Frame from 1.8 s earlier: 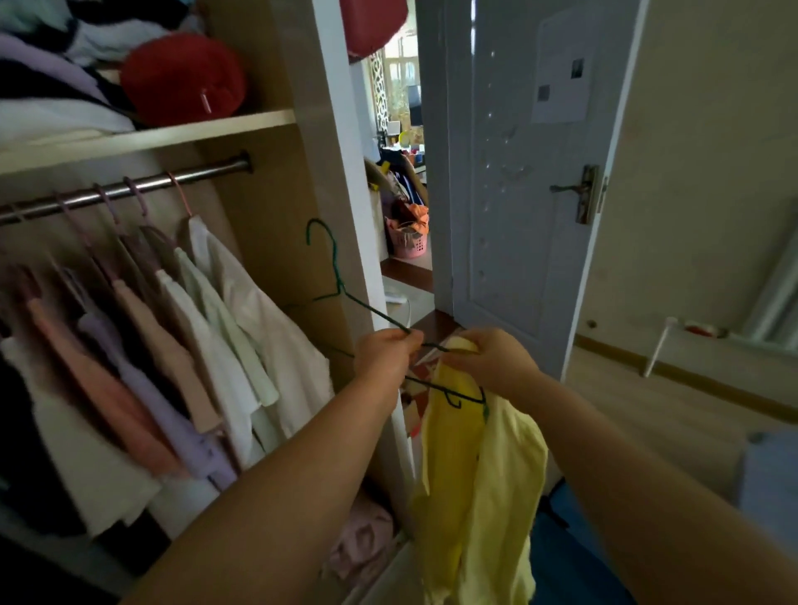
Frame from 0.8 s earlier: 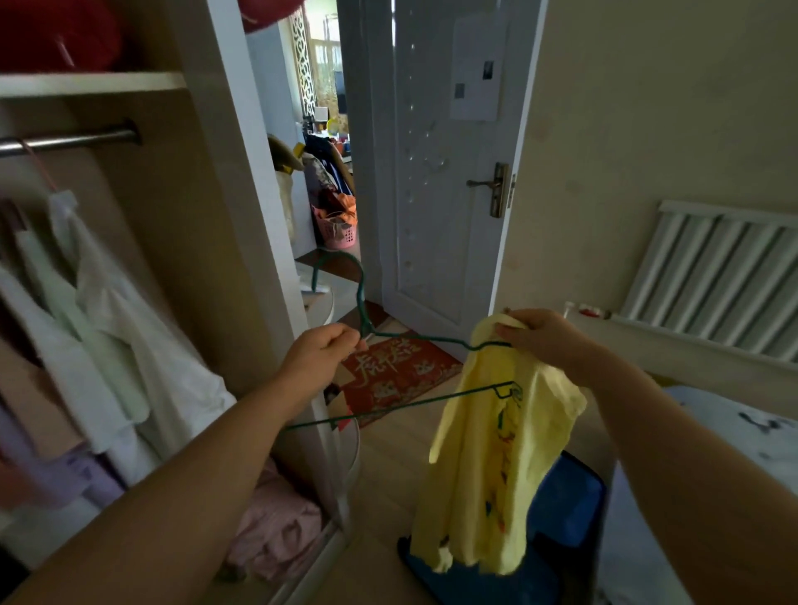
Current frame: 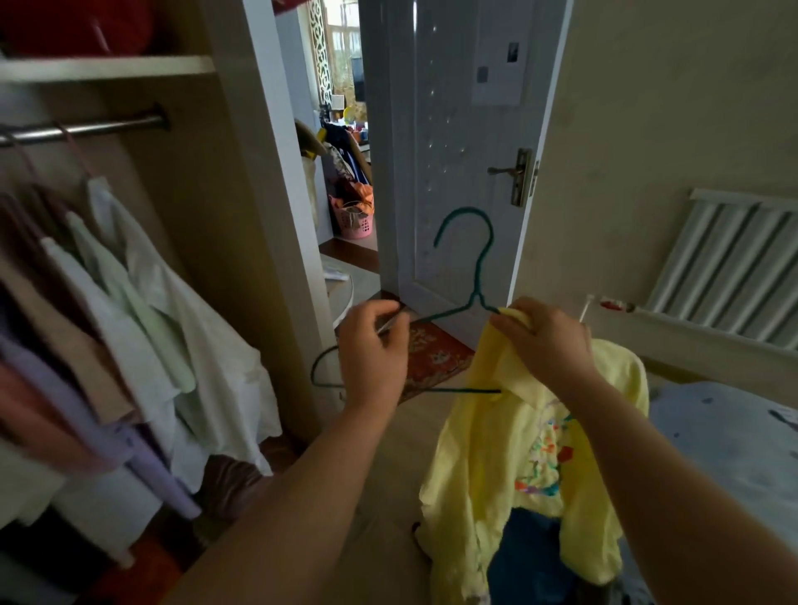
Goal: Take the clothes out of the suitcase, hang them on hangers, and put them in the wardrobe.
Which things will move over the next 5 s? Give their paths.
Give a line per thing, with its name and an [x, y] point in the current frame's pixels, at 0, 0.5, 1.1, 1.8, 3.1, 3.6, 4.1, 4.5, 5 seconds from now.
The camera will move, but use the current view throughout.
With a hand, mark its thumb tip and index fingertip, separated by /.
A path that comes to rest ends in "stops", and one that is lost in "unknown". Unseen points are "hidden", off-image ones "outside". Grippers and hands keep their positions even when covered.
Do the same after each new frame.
yellow printed shirt: [524, 449] [541, 412] [531, 414] [457, 362] [372, 380] [270, 344] [204, 289] [188, 266] [214, 286]
green wire hanger: [471, 327] [510, 214] [516, 303] [491, 225] [332, 240] [248, 223] [177, 171] [138, 150] [128, 169]
left hand: [405, 312]/[398, 306] [453, 419]/[446, 393] [362, 282]/[363, 281] [410, 228]/[390, 238] [316, 261]/[293, 245] [231, 249]/[230, 230] [177, 205]/[182, 187] [111, 171]/[114, 156] [76, 166]/[91, 149]
right hand: [494, 310]/[503, 315] [532, 197]/[538, 216] [554, 281]/[548, 279] [567, 244]/[550, 216] [355, 266]/[350, 282] [263, 241]/[269, 242] [190, 192]/[201, 193] [158, 170]/[169, 171] [147, 194]/[157, 189]

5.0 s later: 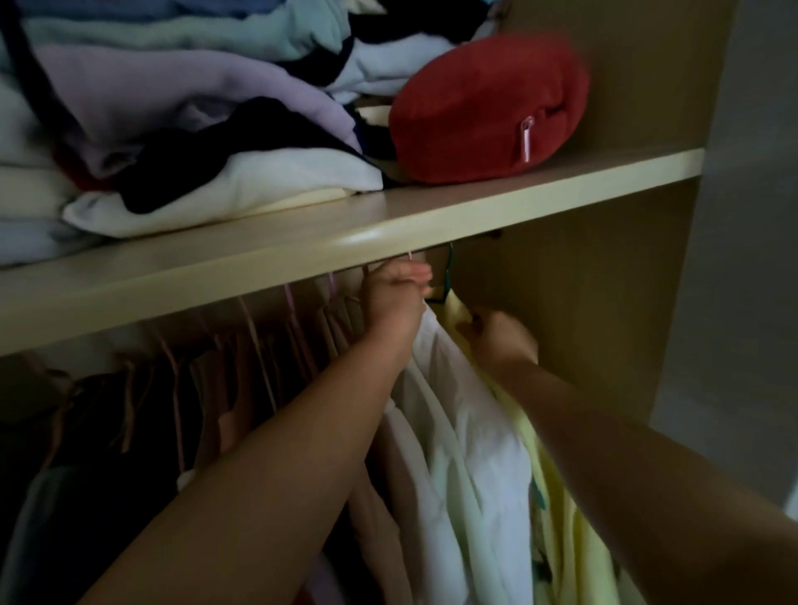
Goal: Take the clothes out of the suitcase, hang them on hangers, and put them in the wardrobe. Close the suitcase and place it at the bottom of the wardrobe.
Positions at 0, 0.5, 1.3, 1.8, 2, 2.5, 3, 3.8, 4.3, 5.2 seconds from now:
yellow printed shirt: [549, 499] [588, 556] [588, 556] [588, 556] [588, 556] [588, 556] [588, 556] hidden hidden hidden
left hand: [410, 294]/[426, 273] [473, 329]/[498, 313] outside outside outside outside outside outside outside outside
right hand: [460, 319]/[467, 308] [526, 342]/[530, 353] outside unknown

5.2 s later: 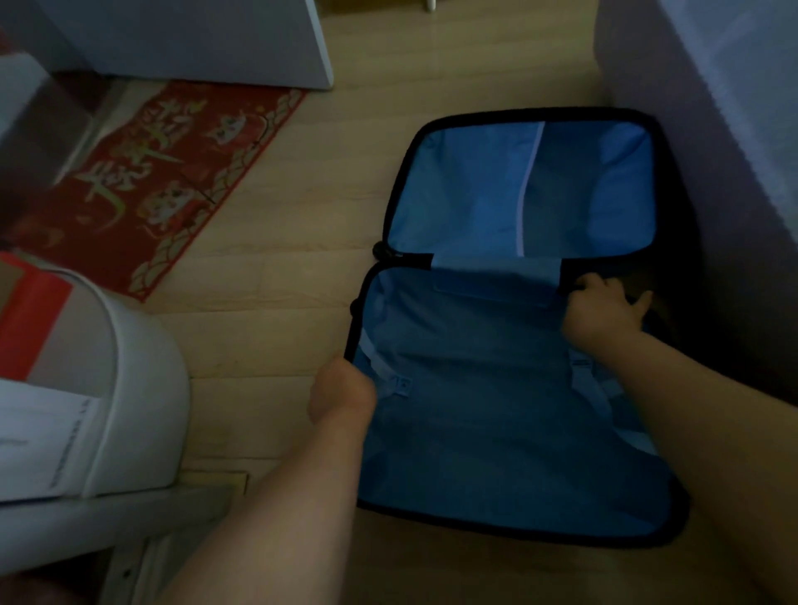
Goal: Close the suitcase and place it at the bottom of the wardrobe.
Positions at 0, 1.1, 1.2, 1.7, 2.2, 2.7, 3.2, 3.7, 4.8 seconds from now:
blue cartoon suitcase: [511, 318] [442, 332] [441, 332] [439, 326] [454, 305] [448, 308] [444, 289] [443, 235] [427, 277]
left hand: [352, 375]/[344, 371] [426, 353]/[429, 344] [419, 346]/[422, 338] [416, 282]/[418, 267] [452, 84]/outside outside outside [476, 66]/outside [497, 388]/[464, 280]
right hand: [582, 319]/[571, 306] [574, 269]/[581, 266] [573, 269]/[581, 263] [579, 270]/[594, 241] [593, 291]/[612, 238] [565, 330]/[599, 307] unknown

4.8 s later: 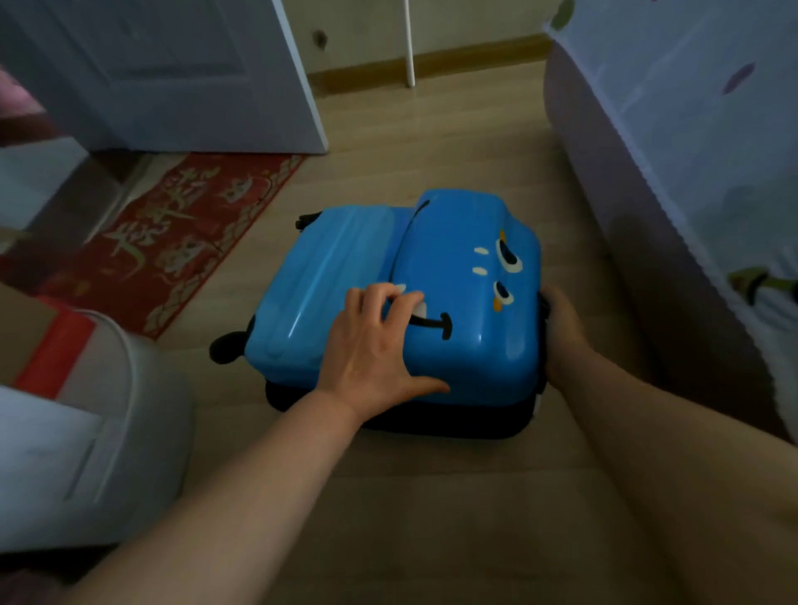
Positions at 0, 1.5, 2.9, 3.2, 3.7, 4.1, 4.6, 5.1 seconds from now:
blue cartoon suitcase: [405, 306] [309, 342] [291, 356] [289, 356] [316, 346] [334, 327] [335, 332] [336, 319]
left hand: [448, 386]/[416, 298] [297, 399]/[277, 275] [359, 372]/[316, 271] [354, 365]/[314, 274] [384, 326]/[323, 252] [418, 280]/[364, 239] [359, 383]/[300, 270] [372, 349]/[301, 271]
right hand: [528, 285]/[510, 294] [417, 437]/[408, 429] [395, 345]/[384, 317] [400, 330]/[401, 327] [443, 315]/[431, 309] [486, 319]/[472, 313] [477, 328]/[471, 319] [488, 315]/[483, 308]

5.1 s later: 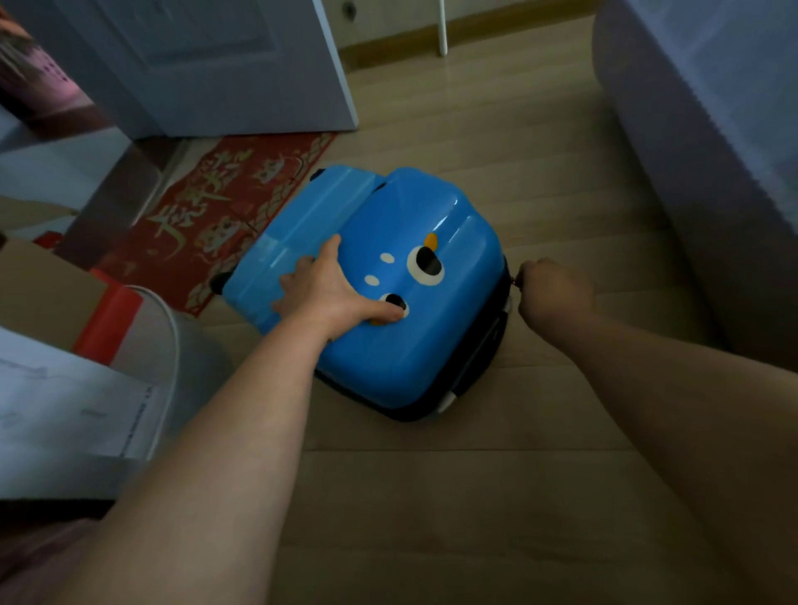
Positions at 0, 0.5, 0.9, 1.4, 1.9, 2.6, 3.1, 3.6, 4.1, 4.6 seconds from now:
blue cartoon suitcase: [372, 287] [396, 268] [398, 264] [413, 246] [431, 229] [431, 236] [443, 236] [451, 231] [454, 217] [462, 214]
left hand: [411, 314]/[336, 237] [475, 284]/[413, 220] [437, 364]/[452, 300] [494, 320]/[497, 260] [541, 275]/[532, 220] [405, 329]/[380, 255] [446, 303]/[410, 261] [444, 300]/[409, 255] [493, 278]/[470, 196] [526, 252]/[539, 174]
right hand: [532, 283]/[525, 277] [548, 294]/[545, 292] [543, 295]/[541, 296] [561, 297]/[558, 289] [586, 299]/[580, 296] [578, 302]/[573, 301] [607, 292]/[602, 287] [598, 318]/[597, 319] [612, 275]/[609, 270] [607, 281]/[602, 278]

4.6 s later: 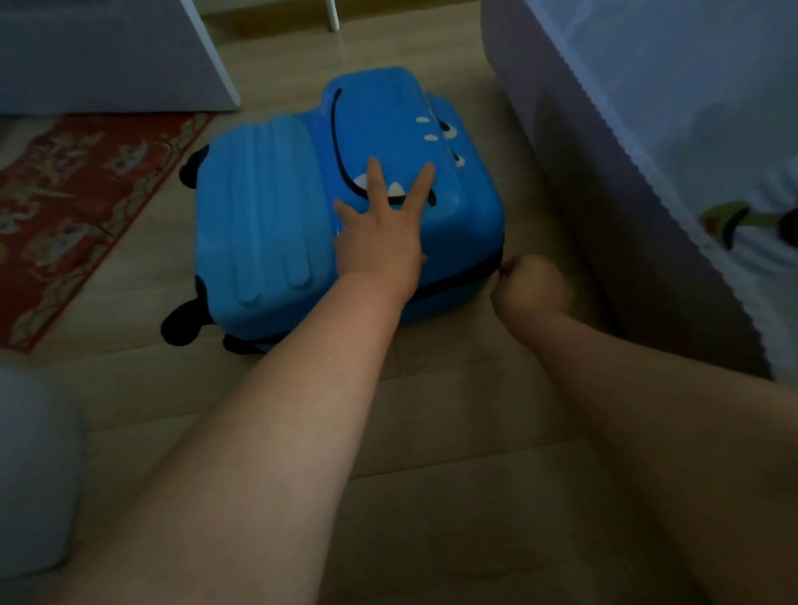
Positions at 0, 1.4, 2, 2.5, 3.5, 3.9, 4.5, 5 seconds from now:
blue cartoon suitcase: [347, 210] [338, 225] [344, 222] [345, 225] [342, 227] [342, 225] [346, 222] [326, 215]
left hand: [421, 251]/[425, 161] [253, 353]/[190, 299] [404, 299]/[387, 154] [448, 272]/[471, 181] [420, 283]/[446, 201] [473, 329]/[463, 368] [472, 311]/[483, 335] [418, 316]/[421, 338]
right hand: [508, 276]/[504, 273] [490, 297]/[492, 289] [493, 310]/[493, 305] [500, 306]/[503, 290] [472, 318]/[463, 331] [494, 235]/[504, 214] [446, 278]/[476, 200] [419, 270]/[444, 205]

